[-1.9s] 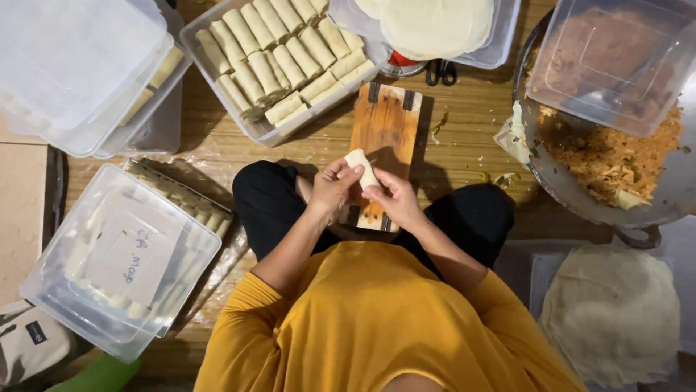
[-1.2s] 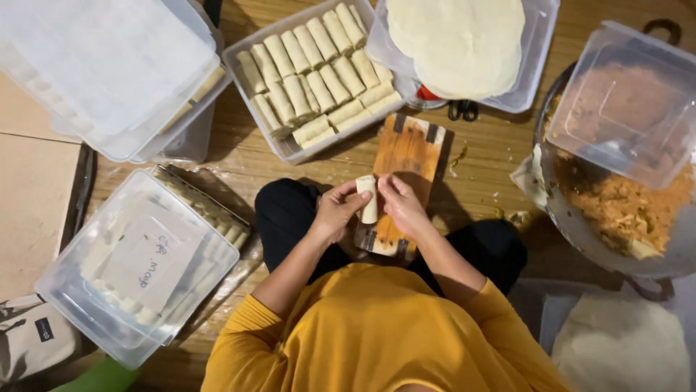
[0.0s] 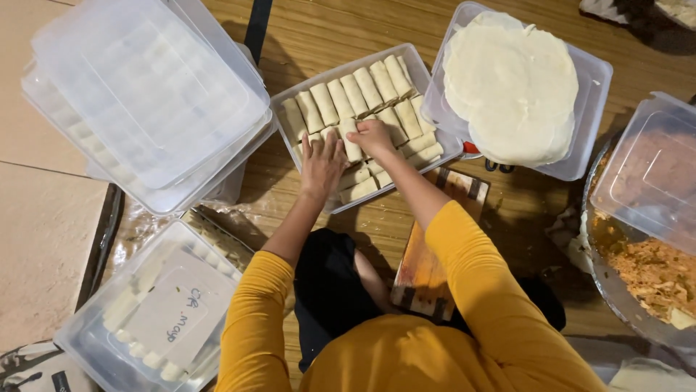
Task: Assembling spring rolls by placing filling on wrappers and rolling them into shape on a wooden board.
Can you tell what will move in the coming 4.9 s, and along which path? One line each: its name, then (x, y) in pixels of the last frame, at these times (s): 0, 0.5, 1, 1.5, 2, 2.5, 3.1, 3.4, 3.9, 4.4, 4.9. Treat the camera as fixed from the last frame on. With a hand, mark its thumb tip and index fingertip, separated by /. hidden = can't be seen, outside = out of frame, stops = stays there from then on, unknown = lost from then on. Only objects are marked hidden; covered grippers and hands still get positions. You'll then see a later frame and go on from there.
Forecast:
thin spring roll wrapper: (498, 74) (498, 74) (498, 74) (498, 74) (498, 74) (498, 74) (489, 88) (481, 90) (468, 99) (451, 147) (442, 290)
left hand: (346, 165)/(337, 140) (351, 164)/(341, 132) (367, 181)/(362, 150) (425, 292)/(434, 276) (421, 281)/(431, 271) (420, 283)/(427, 275) (434, 194)/(444, 182) (441, 154)/(446, 139) (441, 141)/(433, 113) (423, 170)/(432, 148) (444, 270)/(436, 277)
right hand: (349, 138)/(355, 132) (352, 138)/(355, 131) (445, 200)/(445, 195) (523, 49)/(519, 48) (503, 50)/(510, 47) (503, 61)/(509, 64) (509, 48)/(508, 52) (487, 59)/(488, 42) (446, 121)/(446, 116) (450, 180)/(446, 171) (469, 251)/(465, 238)

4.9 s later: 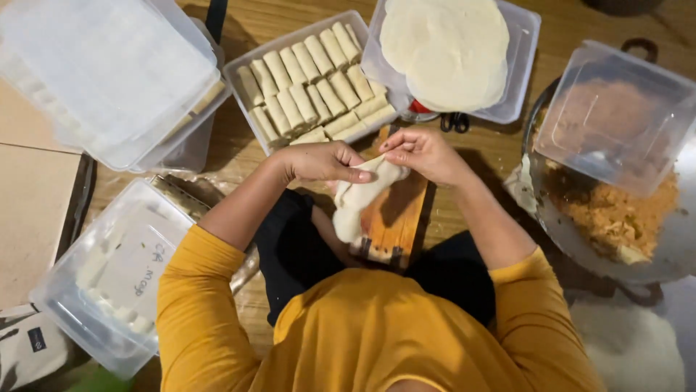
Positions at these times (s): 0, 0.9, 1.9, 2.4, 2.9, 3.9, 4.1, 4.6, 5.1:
thin spring roll wrapper: (362, 194) (384, 206) (387, 194) (395, 199) (401, 141) (385, 178) stops
left hand: (364, 177)/(360, 187) (345, 198)/(349, 203) (375, 189)/(366, 180) (370, 186)/(376, 184) (379, 149)/(391, 142) (378, 214)/(374, 182) stops
right hand: (386, 158)/(383, 148) (428, 159)/(397, 182) (409, 197)/(421, 197) (426, 199)/(422, 188) (427, 158)/(427, 152) (554, 182)/(552, 184) (583, 201)/(585, 201) (563, 204)/(562, 206) (543, 205)/(543, 202)

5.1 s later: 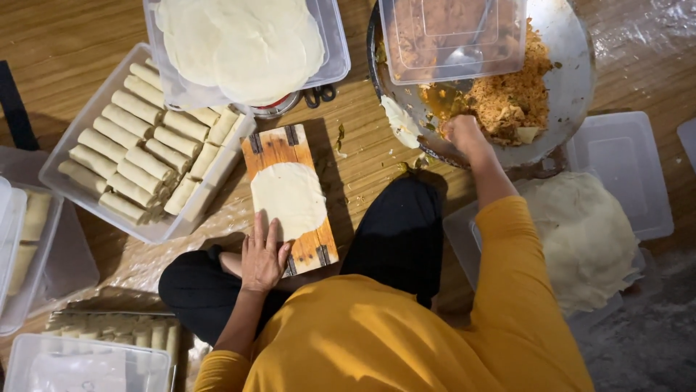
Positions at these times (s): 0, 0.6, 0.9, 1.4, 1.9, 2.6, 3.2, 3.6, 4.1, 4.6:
portion of orange filling: (445, 130) (461, 120) (449, 123) (463, 119) (365, 153) (286, 221) stops
left hand: (290, 246)/(275, 220) (292, 247)/(275, 222) (292, 248)/(275, 222) (294, 249)/(278, 223) (291, 248)/(273, 224) (284, 230)/(277, 223) (278, 225)/(276, 219) stops
right hand: (448, 138)/(447, 136) (466, 125)/(462, 121) (451, 126)/(450, 125) (463, 120)/(464, 114) (369, 158)/(369, 144) (293, 225)/(290, 217) (295, 219)/(291, 209) (303, 219)/(299, 216) (291, 220)/(292, 217) (298, 217)/(294, 215)

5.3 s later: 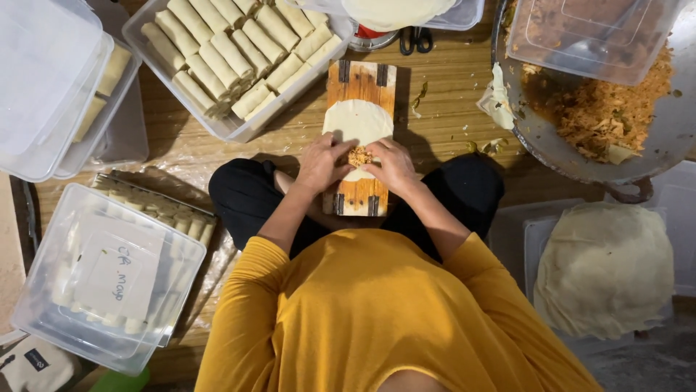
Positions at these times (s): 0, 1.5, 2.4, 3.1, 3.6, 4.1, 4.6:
left hand: (351, 171)/(356, 143) (356, 182)/(359, 178) (349, 168)/(349, 162) (344, 157)/(349, 142) (372, 183)/(370, 152) (370, 177)/(376, 155) (355, 173)/(364, 147)
right hand: (367, 167)/(368, 151) (373, 168)/(376, 169) (373, 163)/(373, 162) (371, 155)/(374, 144) (392, 157)/(399, 136) (376, 198)/(390, 180) (356, 205)/(381, 171)

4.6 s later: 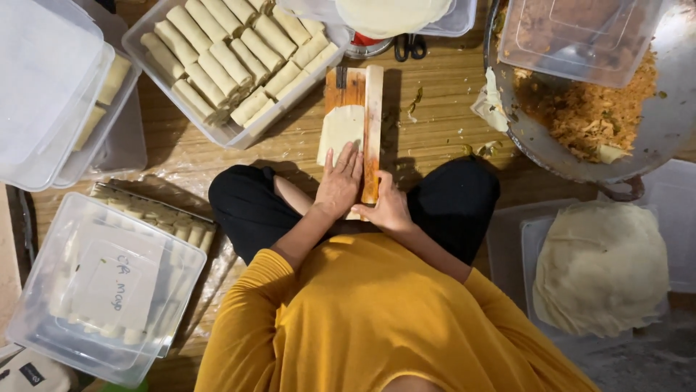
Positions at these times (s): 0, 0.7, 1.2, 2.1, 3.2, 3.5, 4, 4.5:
thin spring roll wrapper: (344, 135) (349, 140) (346, 138) (353, 136) (362, 136) stops
left hand: (353, 178)/(361, 152) (347, 170)/(325, 147) (329, 163)/(324, 163) (346, 166)/(348, 160) (359, 167)/(362, 159) (359, 168)/(354, 163) (363, 168)/(363, 163) (359, 148)/(361, 140)
right hand: (354, 209)/(378, 176) (371, 175)/(371, 165) (338, 166)/(339, 169) (348, 136)/(353, 119) (368, 172)/(367, 161) (375, 170)/(374, 163) (369, 174)/(370, 165) (375, 150)/(372, 144)

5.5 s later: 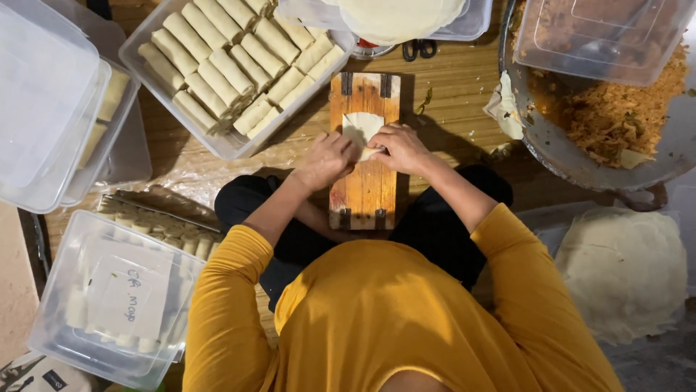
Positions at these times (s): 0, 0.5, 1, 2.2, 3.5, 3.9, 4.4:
thin spring roll wrapper: (362, 137) (364, 139) (369, 136) (366, 120) (349, 165) (275, 92) (248, 78)
left hand: (353, 166)/(353, 152) (354, 149)/(350, 145) (364, 153)/(362, 142) (357, 128)/(358, 114) (349, 172)/(344, 156) (267, 208)/(256, 194) (240, 203)/(229, 190)
right hand: (374, 160)/(375, 151) (378, 148)/(376, 145) (372, 156)/(375, 139) (368, 134)/(370, 115) (355, 175)/(349, 157) (273, 93)/(276, 76) (242, 74)/(248, 63)

